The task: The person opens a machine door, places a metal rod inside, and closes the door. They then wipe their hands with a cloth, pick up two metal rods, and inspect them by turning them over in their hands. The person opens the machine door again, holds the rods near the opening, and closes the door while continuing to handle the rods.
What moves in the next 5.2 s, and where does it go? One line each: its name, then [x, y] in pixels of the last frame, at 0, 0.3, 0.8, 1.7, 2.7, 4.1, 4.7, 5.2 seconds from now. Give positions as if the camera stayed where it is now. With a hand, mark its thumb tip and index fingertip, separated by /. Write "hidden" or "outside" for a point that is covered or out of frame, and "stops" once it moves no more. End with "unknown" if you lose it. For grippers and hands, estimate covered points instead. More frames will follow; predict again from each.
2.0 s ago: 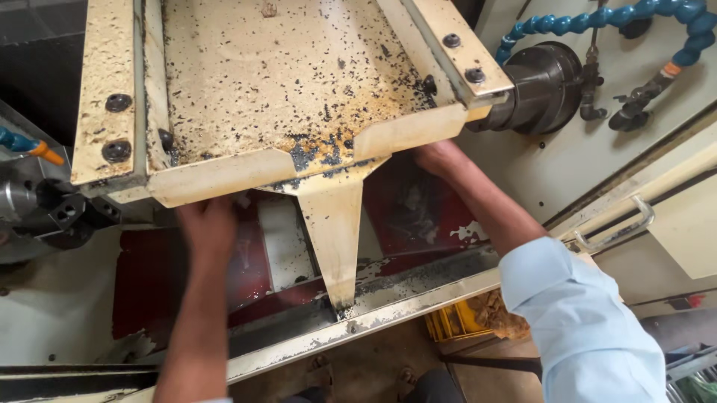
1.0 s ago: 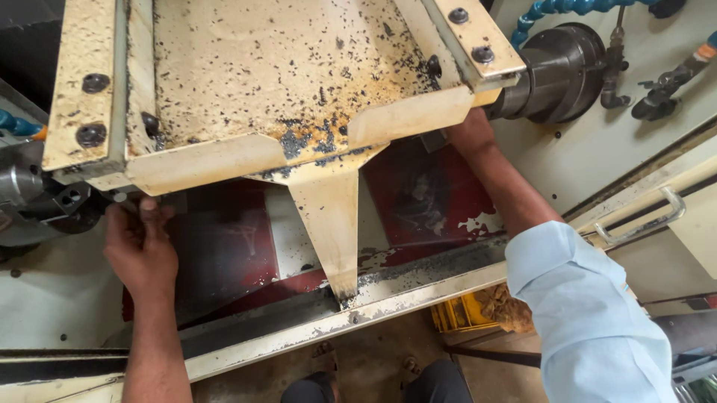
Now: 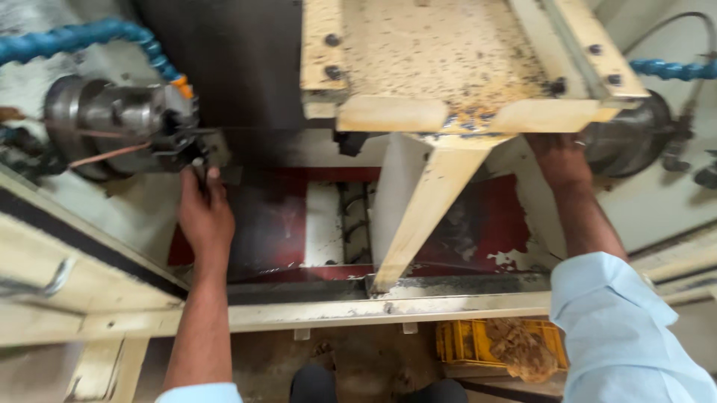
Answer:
cream sliding machine door with windows: [67, 263] [67, 263] [67, 263] [67, 263] [67, 263] outside outside [164, 354]
cream sliding machine door with windows: [683, 257] [683, 257] [683, 257] [683, 257] [683, 257] outside [687, 332] [569, 291]
shiny machined metal rod: [202, 175] [210, 171] [214, 177] [205, 176] [208, 190] outside outside [372, 363]
left hand: [214, 169]/[207, 169] [223, 164]/[213, 161] [237, 159]/[219, 116] [228, 156]/[218, 125] [224, 168]/[215, 129] outside outside/[280, 355] [397, 366]/[386, 323]
right hand: [533, 138]/[513, 106] [525, 136]/[514, 113] [523, 142]/[516, 115] [516, 147]/[508, 117] [512, 149]/[512, 134] outside outside [429, 386]/[422, 380]

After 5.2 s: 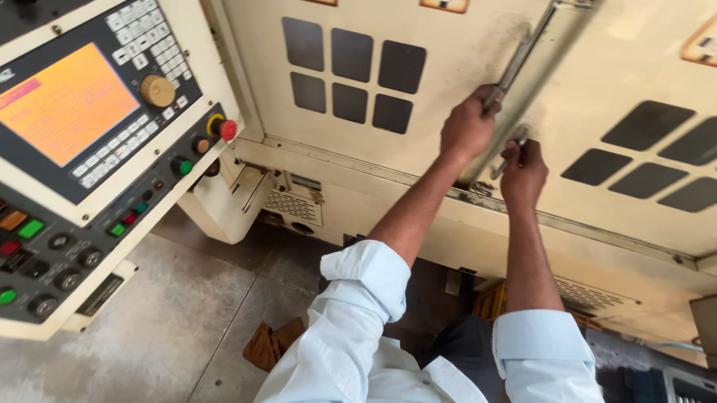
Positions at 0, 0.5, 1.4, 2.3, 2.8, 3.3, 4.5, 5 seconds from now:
cream sliding machine door with windows: [375, 84] [465, 174] stops
cream sliding machine door with windows: [627, 140] [613, 155] stops
shiny machined metal rod: [488, 101] [360, 159] [200, 191] [294, 164] [545, 197] outside hidden hidden
left hand: [507, 91]/[504, 80] [372, 150]/[363, 125] [197, 175]/[167, 158] [296, 150]/[286, 132] [548, 202]/[561, 185] outside [644, 344]/[643, 345] [681, 369]/[679, 371]
right hand: [515, 132]/[510, 134] [471, 129]/[556, 103] [220, 168]/[227, 147] [301, 155]/[293, 135] [537, 203]/[557, 184] outside outside outside

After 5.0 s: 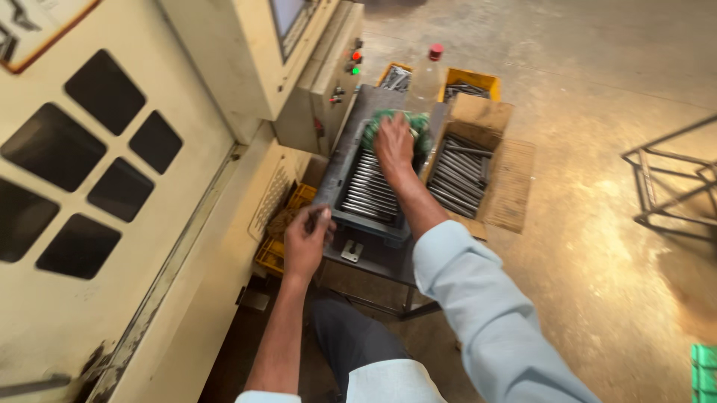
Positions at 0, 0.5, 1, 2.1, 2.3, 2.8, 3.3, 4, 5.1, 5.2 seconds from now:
green patterned cloth: [397, 132] [399, 148] [389, 163] [410, 220] [402, 216] [423, 215] [409, 264] [412, 322] [432, 297] [443, 302]
left hand: [327, 212]/[329, 208] [382, 161]/[385, 145] [404, 185]/[382, 148] [447, 212]/[418, 207] [386, 195]/[391, 192] [437, 246]/[437, 233] [428, 252]/[402, 210] [408, 297]/[383, 267] [410, 279]/[422, 260] [429, 279]/[446, 280]
right hand: [381, 125]/[386, 118] [455, 159]/[445, 151] [430, 190]/[380, 183] [494, 214]/[407, 219] [424, 232]/[386, 217] [424, 186]/[413, 190] [427, 234]/[416, 205] [452, 261]/[360, 292] [414, 283]/[411, 258] [425, 270]/[417, 259]

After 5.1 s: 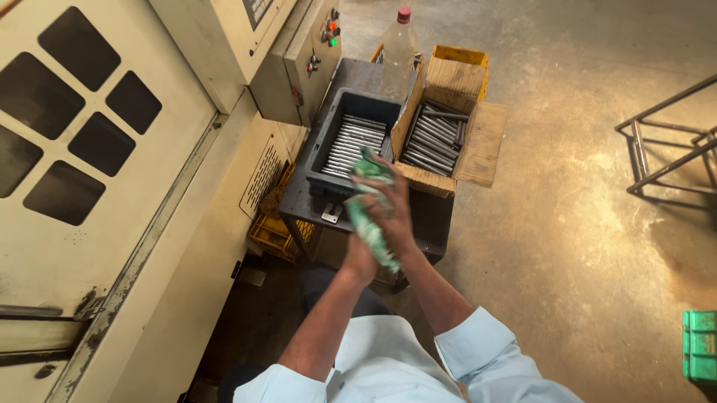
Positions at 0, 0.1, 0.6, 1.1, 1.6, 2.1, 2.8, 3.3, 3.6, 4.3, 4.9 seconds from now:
green patterned cloth: [372, 204] [388, 215] [408, 213] [411, 221] [406, 220] [410, 212] [390, 215] stops
dark steel rod: hidden hidden hidden hidden hidden hidden hidden [430, 100] [291, 161] outside outside
dark steel rod: hidden hidden hidden hidden hidden hidden hidden [436, 98] [300, 157] outside outside
left hand: [367, 208]/[382, 197] [388, 212]/[408, 216] [395, 210]/[401, 209] [393, 205]/[390, 196] [367, 212]/[367, 207] [381, 220]/[382, 215] [378, 204]/[383, 199] [336, 196]/[340, 190] [297, 208]/[285, 190] outside outside
right hand: [365, 204]/[366, 186] [381, 199]/[377, 194] [407, 200]/[407, 196] [394, 206]/[401, 194] [394, 225]/[400, 209] [400, 211]/[395, 194] [420, 146]/[429, 125] [423, 106]/[419, 108] [293, 169]/[290, 163] outside outside

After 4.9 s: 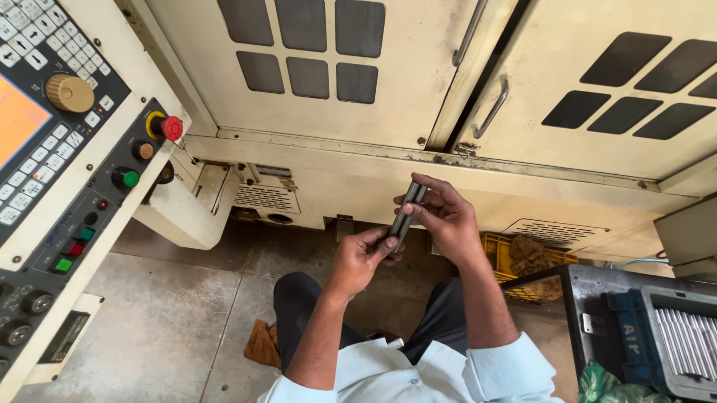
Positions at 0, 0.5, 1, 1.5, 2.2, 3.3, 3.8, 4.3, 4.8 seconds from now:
dark steel rod: [402, 210] [380, 212] [380, 216] [385, 213] [393, 212] [388, 227] [387, 228] [354, 226] [342, 225]
dark steel rod: [409, 216] [388, 213] [387, 220] [392, 217] [399, 218] [394, 232] [393, 233] [401, 224] [408, 221]
left hand: [395, 238]/[401, 233] [376, 240]/[375, 228] [377, 241]/[378, 226] [381, 243]/[378, 230] [372, 243]/[368, 228] [373, 258]/[375, 239] [377, 256]/[381, 244] [338, 239]/[333, 228] [310, 235]/[306, 222]
right hand: [411, 206]/[415, 176] [384, 216]/[392, 181] [382, 222]/[388, 189] [391, 211]/[402, 180] [410, 208]/[421, 182] [403, 217]/[397, 200] [402, 217]/[398, 196] [394, 234]/[404, 206] [399, 229]/[409, 209]

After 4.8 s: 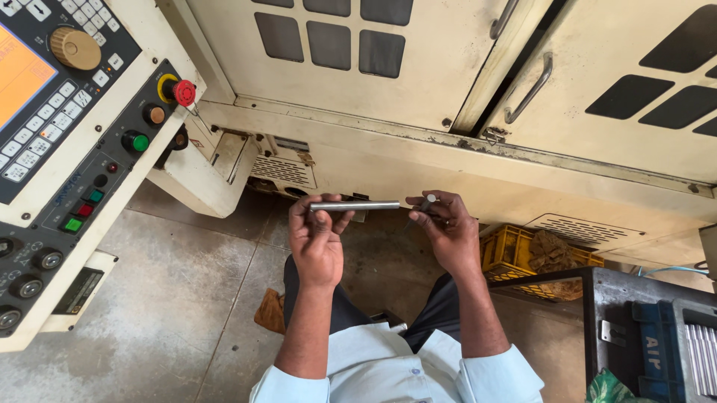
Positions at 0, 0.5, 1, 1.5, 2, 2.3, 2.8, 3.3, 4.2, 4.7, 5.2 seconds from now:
dark steel rod: [354, 206] [354, 204] [359, 218] [392, 233] [432, 208] [431, 208] [427, 217] [419, 220] [422, 217] [418, 213] [415, 215]
dark steel rod: [425, 207] [414, 217] [411, 216] [399, 235] [437, 214] [436, 213] [434, 223] [427, 225] [430, 222] [425, 217] [422, 219]
left hand: [321, 214]/[317, 200] [318, 210]/[316, 198] [343, 208]/[344, 194] [408, 203]/[402, 187] [414, 246]/[420, 218] [416, 247]/[420, 216] [405, 258]/[414, 233] [400, 262]/[404, 238] [403, 256]/[408, 231] [399, 254]/[410, 240] [397, 256]/[409, 242]
right hand: [415, 214]/[427, 194] [413, 217]/[423, 196] [406, 220]/[414, 198] [403, 227]/[413, 191] [446, 201]/[456, 177] [446, 200]/[455, 180] [439, 211]/[456, 182] [427, 215]/[449, 182] [431, 207]/[447, 178] [435, 200]/[440, 174] [428, 202]/[435, 176]

